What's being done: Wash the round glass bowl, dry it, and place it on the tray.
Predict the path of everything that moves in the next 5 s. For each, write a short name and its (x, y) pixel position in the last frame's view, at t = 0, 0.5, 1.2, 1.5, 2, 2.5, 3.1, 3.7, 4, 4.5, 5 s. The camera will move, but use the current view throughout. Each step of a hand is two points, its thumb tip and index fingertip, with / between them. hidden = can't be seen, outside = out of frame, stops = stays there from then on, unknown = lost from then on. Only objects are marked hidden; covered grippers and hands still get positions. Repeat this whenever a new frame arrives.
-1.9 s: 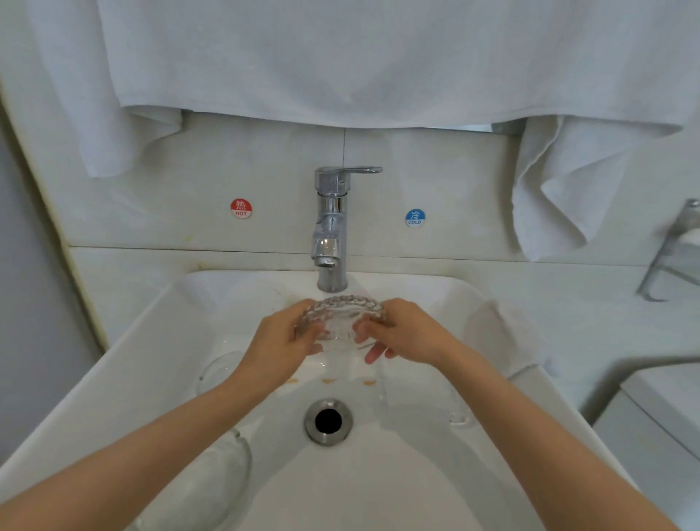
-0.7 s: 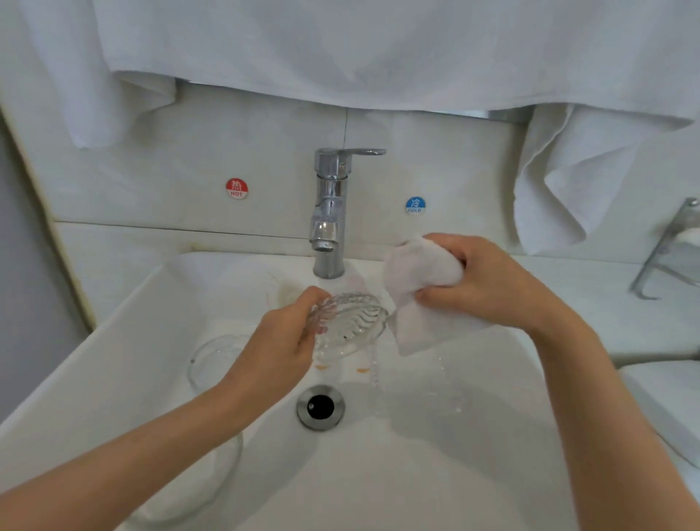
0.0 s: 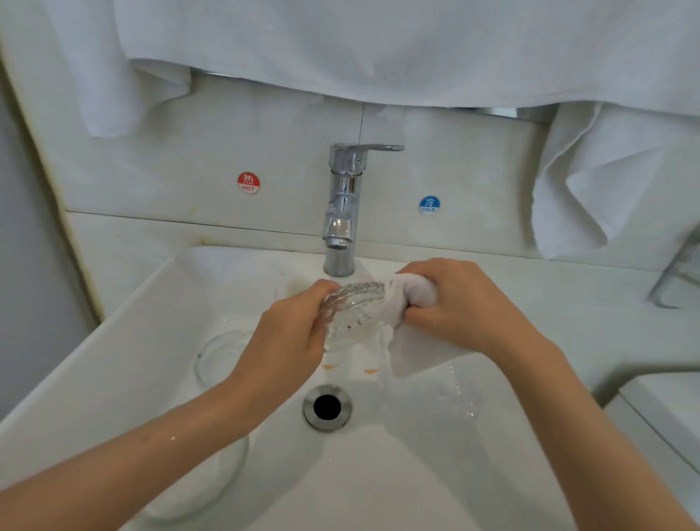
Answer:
round ribbed glass bowl: (355, 316) (346, 336) (347, 311) (350, 300) (343, 334) (357, 357) (343, 346) (338, 343) (335, 344) (331, 353) (328, 344)
small white cloth: (416, 323) (365, 312) (391, 303) (396, 349) (412, 324) (409, 340) (403, 331) (375, 320) (359, 318) (339, 331) (349, 319)
left hand: (316, 315)/(345, 290) (318, 329)/(348, 317) (317, 312)/(344, 295) (325, 311)/(342, 296) (319, 314)/(334, 313) (340, 332)/(352, 331) (323, 325)/(340, 330) (319, 324)/(330, 319) (317, 321)/(326, 327) (309, 325)/(326, 342) (314, 312)/(322, 324)
right hand: (404, 308)/(388, 294) (328, 322)/(334, 299) (352, 301)/(353, 264) (366, 290)/(361, 284) (374, 282)/(385, 254) (375, 265)/(389, 306) (376, 277)/(390, 289) (351, 357)/(345, 297) (348, 342)/(338, 288) (332, 351)/(320, 301) (335, 340)/(336, 291)

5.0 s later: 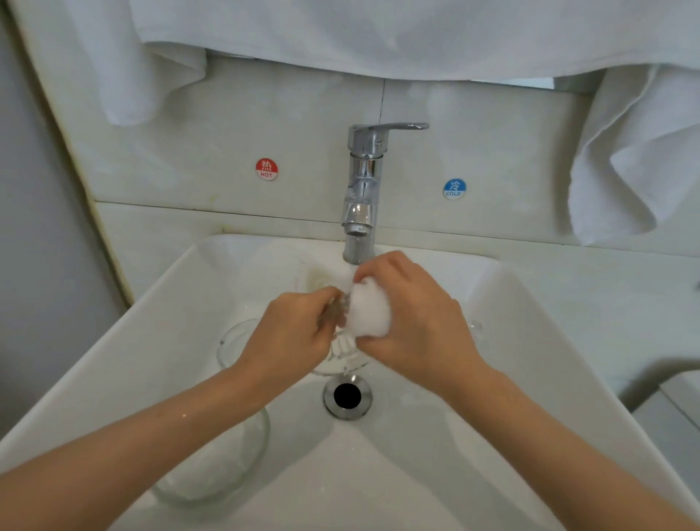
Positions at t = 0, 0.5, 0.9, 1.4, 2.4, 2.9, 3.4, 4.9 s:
round ribbed glass bowl: (348, 334) (368, 304) (358, 348) (356, 322) (343, 306) (358, 349) (358, 347) (358, 334)
small white cloth: (370, 309) (406, 331) (384, 317) (407, 329) (380, 350) (374, 316) (383, 312) (390, 331)
left hand: (334, 301)/(341, 313) (359, 312)/(361, 295) (344, 319)/(364, 318) (332, 304)/(353, 303) (320, 285)/(336, 284) (345, 313)/(367, 313) (339, 314)/(368, 310) (381, 338)/(385, 292)
right hand: (355, 330)/(356, 280) (391, 306)/(394, 298) (362, 328)/(361, 288) (375, 312)/(395, 288) (362, 321)/(362, 314) (350, 329)/(359, 288) (365, 321)/(369, 288) (366, 303)/(390, 281)

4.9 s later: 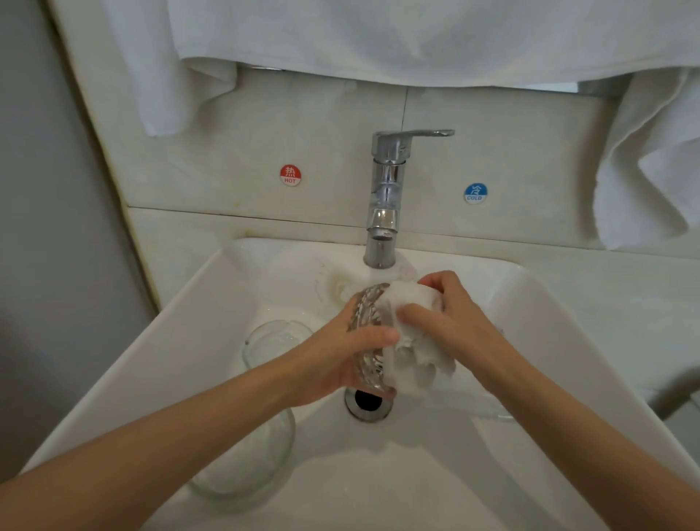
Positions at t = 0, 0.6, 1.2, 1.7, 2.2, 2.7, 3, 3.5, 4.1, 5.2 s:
small white cloth: (413, 334) (396, 309) (408, 322) (392, 306) (393, 339) (384, 316) (392, 315) (395, 308) (386, 312) (381, 354)
left hand: (408, 340)/(408, 296) (393, 344)/(397, 272) (409, 358)/(402, 276) (405, 319)/(408, 281) (406, 322)/(415, 296) (393, 293)/(406, 290) (393, 300)/(404, 292) (390, 296)/(411, 304) (389, 290)/(395, 289) (377, 294)/(393, 297)
right hand: (391, 306)/(413, 285) (370, 303)/(387, 271) (380, 299)/(401, 279) (366, 313)/(372, 272) (387, 362)/(353, 320) (363, 340)/(357, 281) (376, 329)/(373, 282) (385, 326)/(380, 290) (366, 320)/(370, 291) (375, 348)/(351, 335)

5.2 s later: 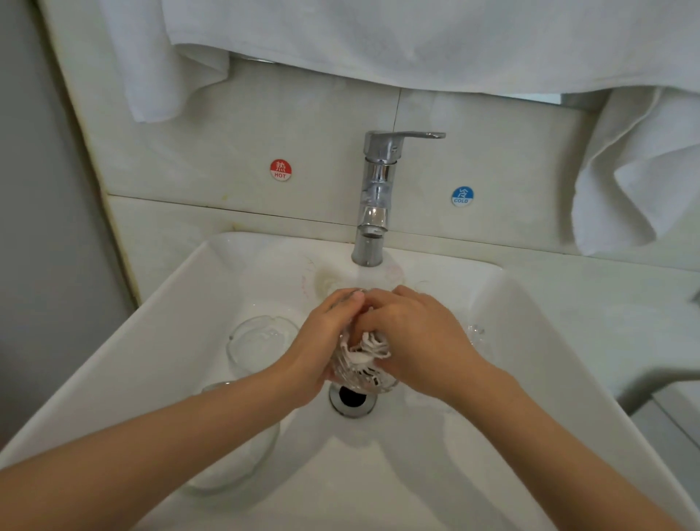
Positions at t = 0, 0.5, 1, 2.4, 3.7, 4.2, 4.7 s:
round ribbed glass bowl: (365, 345) (355, 329) (353, 325) (367, 318) (366, 323) (367, 334) (350, 323)
small white cloth: (367, 350) (368, 332) (349, 319) (433, 289) (420, 292) (411, 286) (350, 330)
left hand: (365, 291)/(381, 294) (350, 278)/(372, 289) (346, 278)/(383, 301) (378, 308)/(383, 295) (356, 287)/(373, 292) (362, 294)/(379, 299) (335, 300)/(358, 296)
right hand: (361, 344)/(339, 331) (340, 325)/(344, 314) (361, 400)/(349, 325) (418, 266)/(433, 253) (384, 293)/(417, 249) (377, 297)/(412, 253) (341, 349)/(341, 289)

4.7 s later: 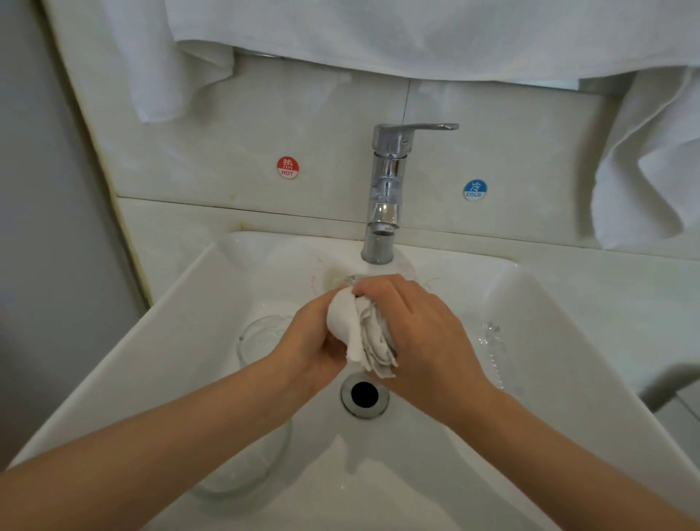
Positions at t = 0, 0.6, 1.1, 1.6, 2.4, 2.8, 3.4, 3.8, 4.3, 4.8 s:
round ribbed glass bowl: (361, 323) (348, 294) (342, 294) (371, 319) (383, 329) (359, 313) (383, 336) (445, 341) (452, 356) (462, 351)
small white cloth: (362, 331) (391, 323) (398, 314) (442, 302) (429, 282) (430, 303) (580, 295) (560, 323) (534, 329) (561, 331)
left hand: (346, 299)/(369, 295) (331, 268)/(354, 271) (327, 264)/(350, 269) (366, 286)/(377, 292) (370, 291)/(390, 299) (351, 277)/(371, 284) (383, 303)/(391, 312) (449, 310)/(450, 318) (463, 326)/(459, 337) (473, 373)/(473, 370)
right hand: (353, 350)/(352, 289) (381, 339)/(383, 283) (380, 337)/(394, 292) (417, 295)/(432, 275) (407, 305)/(424, 258) (426, 266)/(422, 284) (609, 256)/(608, 272) (613, 294)/(617, 258) (540, 334)/(573, 305) (474, 329)/(457, 337)

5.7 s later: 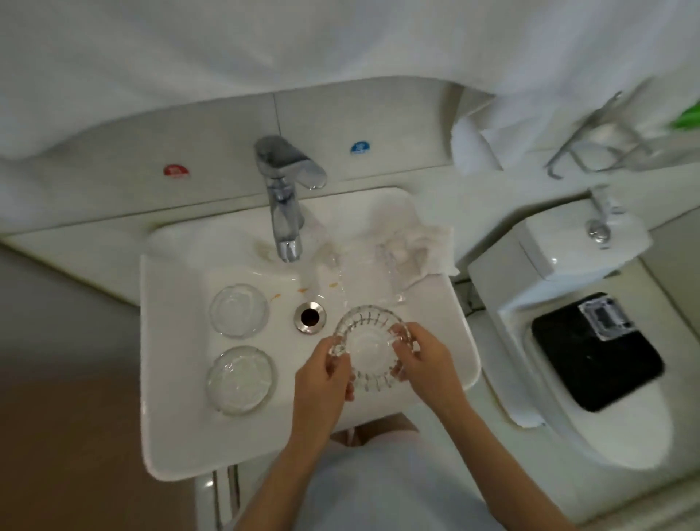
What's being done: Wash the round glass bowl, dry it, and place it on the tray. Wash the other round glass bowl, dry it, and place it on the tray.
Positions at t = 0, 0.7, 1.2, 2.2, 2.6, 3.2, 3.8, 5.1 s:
round ribbed glass bowl: (371, 347) (564, 376) (694, 385) (655, 359) (637, 359) (643, 356) stops
left hand: (343, 356)/(352, 347) (533, 360)/(545, 360) (675, 367)/(666, 364) (636, 349)/(646, 349) (620, 353)/(614, 354) (633, 354)/(622, 350) outside (492, 385)/(508, 381)
right hand: (397, 338)/(392, 336) (611, 385)/(601, 380) outside (673, 376)/(665, 370) (666, 375)/(657, 369) (663, 368)/(665, 367) outside (616, 393)/(616, 371)

